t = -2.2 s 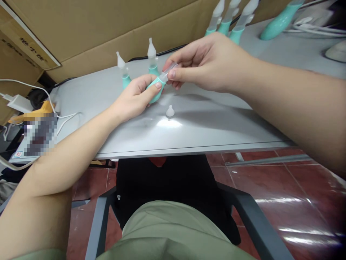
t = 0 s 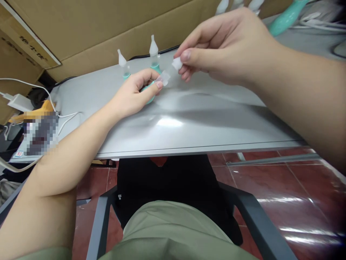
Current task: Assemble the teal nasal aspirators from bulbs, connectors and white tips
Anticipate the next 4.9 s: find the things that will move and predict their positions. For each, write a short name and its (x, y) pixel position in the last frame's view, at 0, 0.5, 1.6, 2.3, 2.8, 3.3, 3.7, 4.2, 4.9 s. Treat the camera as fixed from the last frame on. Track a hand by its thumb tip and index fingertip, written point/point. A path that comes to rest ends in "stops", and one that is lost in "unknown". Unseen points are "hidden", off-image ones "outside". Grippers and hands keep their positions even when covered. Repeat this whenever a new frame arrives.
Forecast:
teal aspirator bulb: (148, 92) (148, 92) (149, 91) (179, 74) (178, 73) stops
clear plastic connector: (163, 79) (163, 81) (161, 82) (184, 53) stops
white aspirator tip: (177, 64) (170, 70) (168, 79) (190, 34) (185, 38) stops
teal aspirator bulb: (126, 76) (126, 76) (126, 76) (126, 76) (126, 76) (130, 87) (142, 96) (136, 89) (136, 91)
clear plastic connector: (125, 69) (125, 69) (125, 69) (125, 69) (125, 69) (126, 71) (141, 82) (132, 73) (134, 77)
white aspirator tip: (122, 58) (122, 58) (122, 58) (122, 58) (122, 58) (122, 61) (140, 70) (126, 62) (131, 65)
left hand: (168, 77)/(159, 89) (179, 79)/(163, 92) (164, 85)/(159, 92) (158, 66)/(153, 61) (141, 74)/(127, 47) (135, 75)/(127, 65) (151, 91)/(141, 83) (144, 74)/(131, 65) (145, 81)/(134, 70)
right hand: (166, 67)/(176, 63) (163, 80)/(173, 68) (162, 84)/(173, 76) (174, 67)/(187, 27) (187, 71)/(182, 40) (190, 64)/outside (163, 100)/(159, 99) (161, 114)/(160, 112) (161, 114)/(162, 110)

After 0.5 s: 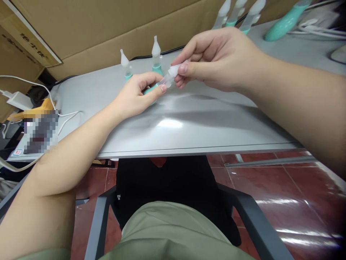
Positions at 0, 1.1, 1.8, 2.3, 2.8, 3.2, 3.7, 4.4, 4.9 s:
teal aspirator bulb: (151, 92) (152, 91) (182, 74) (180, 74) (182, 71) stops
clear plastic connector: (166, 82) (164, 83) (187, 54) stops
white aspirator tip: (174, 71) (170, 79) (193, 36) (187, 40) stops
teal aspirator bulb: (129, 77) (129, 77) (129, 77) (129, 77) (132, 87) (145, 96) (139, 88) (139, 90) (158, 101)
clear plastic connector: (127, 69) (127, 69) (127, 69) (127, 69) (128, 71) (144, 82) (134, 73) (136, 77) (153, 87)
white aspirator tip: (124, 59) (124, 59) (124, 59) (124, 59) (124, 60) (143, 70) (128, 61) (133, 65) (147, 75)
left hand: (182, 80)/(164, 92) (166, 85)/(160, 93) (161, 66)/(156, 61) (143, 74)/(129, 47) (137, 75)/(129, 65) (153, 91)/(142, 83) (146, 74)/(132, 65) (147, 81)/(136, 70) (164, 92)/(154, 90)
right hand: (166, 81)/(175, 69) (164, 84)/(175, 77) (176, 68)/(190, 28) (189, 72)/(184, 42) (191, 65)/outside (164, 101)/(160, 99) (162, 114)/(161, 112) (163, 115)/(163, 110) (151, 112)/(159, 103)

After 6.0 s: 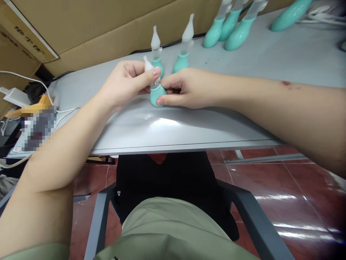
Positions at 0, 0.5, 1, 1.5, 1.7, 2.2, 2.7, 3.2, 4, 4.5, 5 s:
teal aspirator bulb: (158, 97) (164, 89) (166, 89) (169, 90) (166, 85) (147, 81) (145, 91) stops
clear plastic connector: (154, 82) (157, 78) (158, 80) (149, 72) (139, 82) (143, 111) (141, 107) (142, 101) (134, 85) (137, 72) (138, 72)
white aspirator tip: (148, 66) (152, 63) (151, 66) (140, 49) (134, 58) (146, 101) (144, 95) (145, 90) (145, 118) stops
left hand: (164, 71)/(154, 85) (172, 65)/(160, 77) (164, 71)/(161, 85) (163, 47)/(153, 66) (152, 72)/(148, 73) (142, 119)/(141, 116) (145, 114)/(136, 111) (147, 108)/(141, 103) (142, 106)/(133, 91) (154, 89)/(129, 79) (154, 85)/(132, 78)
right hand: (156, 101)/(172, 99) (150, 94)/(165, 93) (154, 99)/(170, 98) (154, 100)/(161, 99) (152, 92)/(156, 91) (142, 87)/(141, 81) (140, 79)/(148, 78) (138, 98)/(148, 92) (143, 119)/(146, 116) (126, 78)/(147, 77) (123, 74)/(149, 75)

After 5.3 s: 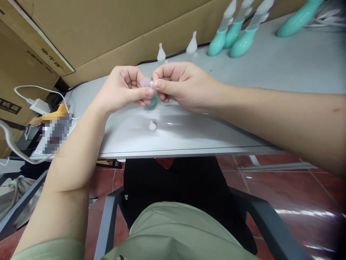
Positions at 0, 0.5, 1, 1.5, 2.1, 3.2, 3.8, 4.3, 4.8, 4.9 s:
clear plastic connector: (146, 84) (147, 83) (147, 86) (147, 83) (146, 86) (148, 88) (146, 104) (145, 110) stops
left hand: (164, 97)/(142, 89) (162, 94)/(141, 88) (161, 101)/(143, 91) (161, 96)/(142, 89) (160, 98)/(142, 92) (164, 99)/(144, 94) (151, 117)/(147, 107) (150, 122)/(145, 113) (147, 125)/(147, 106) (160, 122)/(161, 98)
right hand: (138, 90)/(157, 88) (136, 87)/(158, 86) (140, 92)/(157, 90) (139, 89)/(158, 83) (142, 93)/(157, 91) (143, 97)/(157, 92) (163, 106)/(160, 105) (161, 108)/(159, 109) (155, 124)/(149, 126) (155, 122)/(152, 127)

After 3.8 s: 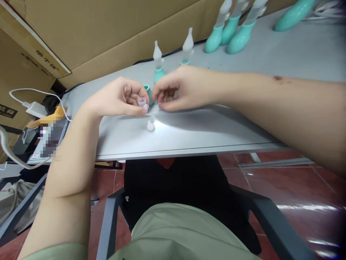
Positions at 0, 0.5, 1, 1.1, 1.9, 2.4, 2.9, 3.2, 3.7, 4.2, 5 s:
clear plastic connector: (143, 104) (142, 110) stops
white aspirator tip: (150, 126) (150, 126) (152, 124) (152, 124) (148, 77) (152, 74) (150, 75) (150, 76) (151, 81) (150, 72) (152, 79)
left hand: (149, 117)/(145, 107) (148, 122)/(143, 113) (144, 125)/(144, 106) (158, 122)/(158, 98) (157, 87)/(138, 84) (158, 78)/(146, 70) (160, 81)/(148, 75) (154, 83)/(147, 78) (156, 85)/(147, 83) (152, 79)/(151, 74) (159, 84)/(149, 83)
right hand: (161, 106)/(157, 105) (159, 108)/(157, 108) (153, 124)/(147, 127) (153, 122)/(150, 128) (139, 86)/(151, 72) (148, 81)/(154, 68) (143, 82)/(151, 78) (139, 84)/(155, 77) (135, 91)/(155, 78) (138, 79)/(155, 75) (135, 84)/(157, 77)

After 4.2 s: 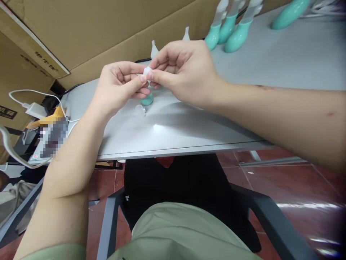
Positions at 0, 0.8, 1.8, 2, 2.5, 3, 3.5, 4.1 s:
white aspirator tip: (148, 72) (150, 79) (149, 82) (141, 80) (143, 121) (143, 125) stops
assembled teal nasal aspirator: (155, 55) (155, 55) (155, 55) (155, 55) (155, 55) (155, 55) (157, 66) (142, 83)
small translucent valve: hidden hidden hidden (153, 83) (157, 119) (159, 121) stops
left hand: (149, 78)/(149, 74) (156, 83)/(147, 83) (160, 87)/(148, 82) (148, 82)/(143, 80) (142, 122)/(140, 122) (145, 122)/(148, 113) (139, 70)/(136, 68) (170, 99)/(162, 89)
right hand: (136, 79)/(152, 75) (132, 84)/(154, 77) (149, 83)/(155, 77) (154, 84)/(150, 80) (157, 119)/(156, 121) (159, 80)/(157, 83) (156, 68)/(156, 50) (152, 85)/(149, 74)

